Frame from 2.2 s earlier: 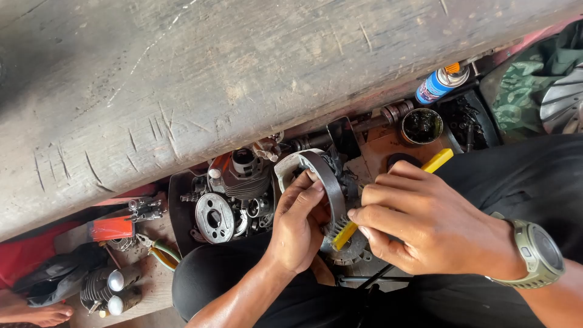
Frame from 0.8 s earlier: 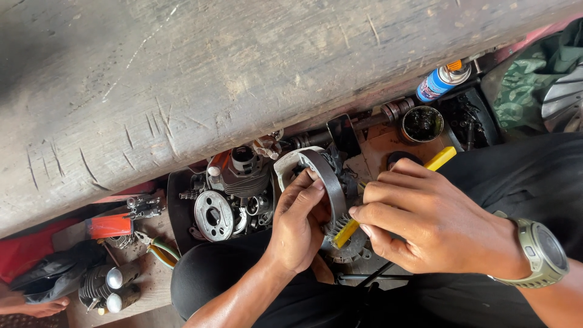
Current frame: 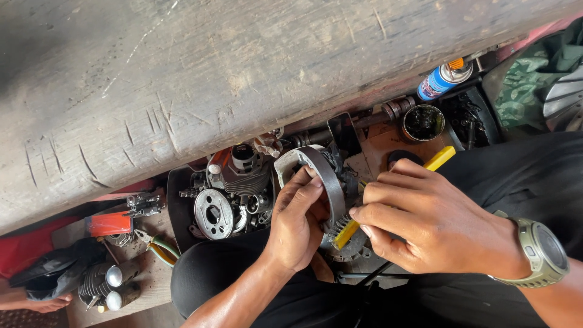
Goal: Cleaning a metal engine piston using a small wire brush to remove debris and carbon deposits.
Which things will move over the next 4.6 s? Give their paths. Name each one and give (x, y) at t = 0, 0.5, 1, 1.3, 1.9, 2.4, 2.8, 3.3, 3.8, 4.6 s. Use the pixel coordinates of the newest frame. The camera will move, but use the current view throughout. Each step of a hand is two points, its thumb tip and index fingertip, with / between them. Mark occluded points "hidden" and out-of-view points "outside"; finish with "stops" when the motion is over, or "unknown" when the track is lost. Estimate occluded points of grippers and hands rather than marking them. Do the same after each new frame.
left hand: (319, 179)/(335, 173) (319, 179)/(332, 175) (320, 180)/(332, 178) (319, 179)/(330, 178) (318, 179)/(327, 181) (316, 179)/(326, 181) (319, 179)/(327, 182) (315, 178)/(322, 182) stops

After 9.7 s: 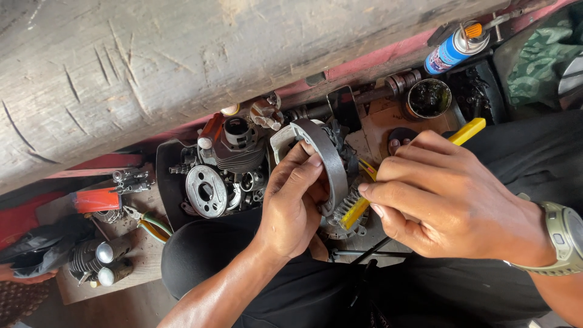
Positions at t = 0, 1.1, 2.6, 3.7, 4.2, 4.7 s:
curved gray metal brake shoe: (333, 160) (335, 161) (330, 161) (330, 155) (325, 156) (307, 186)
yellow wire brush: (359, 208) (360, 203) (359, 211) (365, 202) (363, 212) (353, 248)
left hand: (319, 157)/(326, 162) (322, 158)/(329, 162) (321, 157)/(328, 160) (321, 154)/(322, 163) (318, 160)/(322, 163) (303, 195)/(311, 195)
right hand: (374, 197)/(367, 195) (376, 196)/(369, 190) (374, 205)/(368, 196) (384, 196)/(375, 192) (381, 205)/(370, 198) (367, 242)/(355, 232)

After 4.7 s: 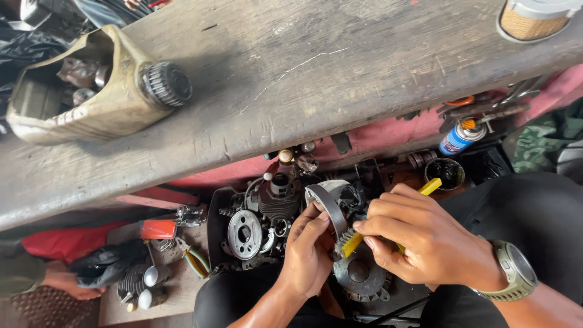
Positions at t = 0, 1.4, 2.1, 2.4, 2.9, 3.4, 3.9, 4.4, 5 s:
curved gray metal brake shoe: (332, 207) (305, 238) (308, 233) (309, 230) (309, 223) stops
yellow wire brush: (356, 240) (324, 259) (324, 256) (324, 256) stops
left hand: (328, 212)/(333, 213) (303, 245)/(304, 252) (308, 240)/(307, 245) (309, 238)/(314, 242) (308, 231)/(313, 233) (306, 230)/(309, 234) (310, 231)/(313, 236) (304, 228)/(308, 231) (303, 229)/(306, 230)
right hand: (366, 236)/(358, 229) (331, 259)/(325, 251) (333, 255)/(325, 247) (332, 255)/(326, 246) (333, 252)/(330, 247) stops

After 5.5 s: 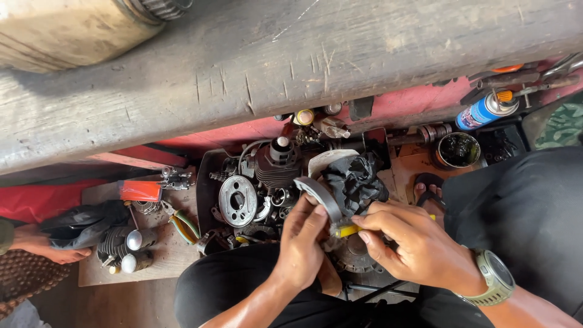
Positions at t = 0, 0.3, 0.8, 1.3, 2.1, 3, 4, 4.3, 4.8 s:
curved gray metal brake shoe: (325, 199) (321, 197) (328, 198) (317, 194) (341, 185) (378, 173) (352, 167) (356, 166) (362, 167)
yellow wire brush: (353, 230) (349, 233) (359, 226) (351, 231) (392, 226) (464, 250) (420, 179) (424, 178) (424, 184)
left hand: (325, 208)/(333, 205) (319, 205)/(327, 202) (327, 210)/(336, 208) (314, 202)/(321, 200) (343, 199)/(352, 198) (393, 194)/(391, 202) (366, 176)/(367, 162) (368, 176)/(371, 156) (381, 179)/(384, 168)
right hand: (364, 234)/(357, 223) (361, 238)/(352, 226) (366, 236)/(359, 217) (361, 239)/(355, 229) (390, 238)/(386, 224) (480, 267)/(473, 256) (412, 184)/(413, 179) (416, 181)/(420, 182) (415, 189)/(415, 185)

